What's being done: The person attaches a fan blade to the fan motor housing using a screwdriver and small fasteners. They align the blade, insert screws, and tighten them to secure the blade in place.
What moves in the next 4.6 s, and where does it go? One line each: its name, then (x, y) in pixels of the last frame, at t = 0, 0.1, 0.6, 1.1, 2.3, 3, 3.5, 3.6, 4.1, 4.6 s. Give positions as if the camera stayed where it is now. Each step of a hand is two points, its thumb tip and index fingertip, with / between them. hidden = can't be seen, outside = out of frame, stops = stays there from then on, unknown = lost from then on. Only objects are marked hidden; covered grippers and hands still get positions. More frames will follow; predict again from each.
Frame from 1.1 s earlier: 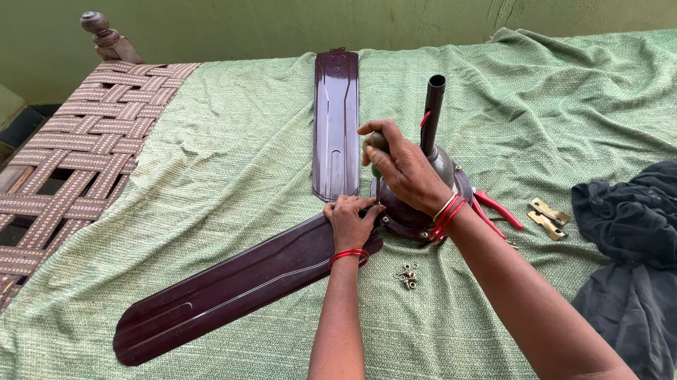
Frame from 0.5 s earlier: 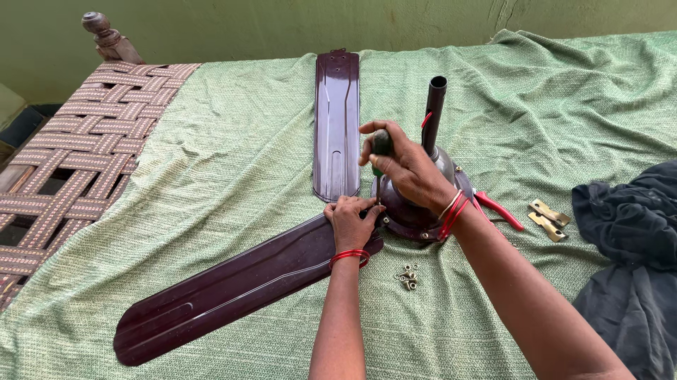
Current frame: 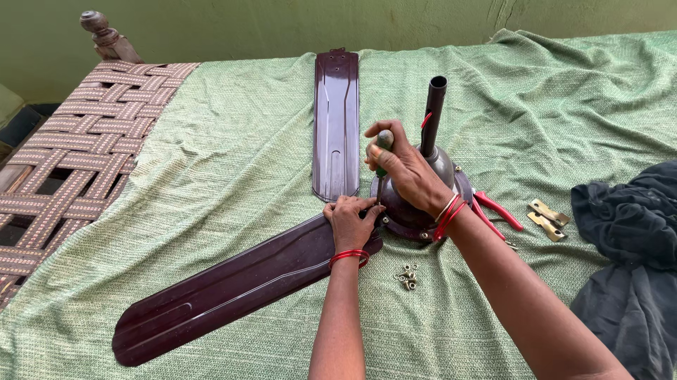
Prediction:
right hand: (373, 153)/(371, 139) (372, 154)/(365, 138) (374, 151)/(368, 143) (367, 161)/(372, 149) (366, 175)/(376, 149) (364, 164)/(364, 142) (364, 164)/(369, 139) (359, 162)/(368, 139) (366, 156)/(368, 136) (373, 148)/(370, 127)

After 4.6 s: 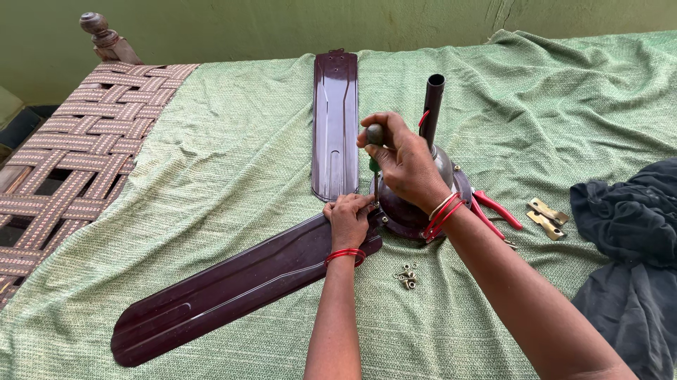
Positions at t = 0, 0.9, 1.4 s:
right hand: (371, 147)/(368, 127) (362, 144)/(367, 149) (349, 144)/(355, 148)

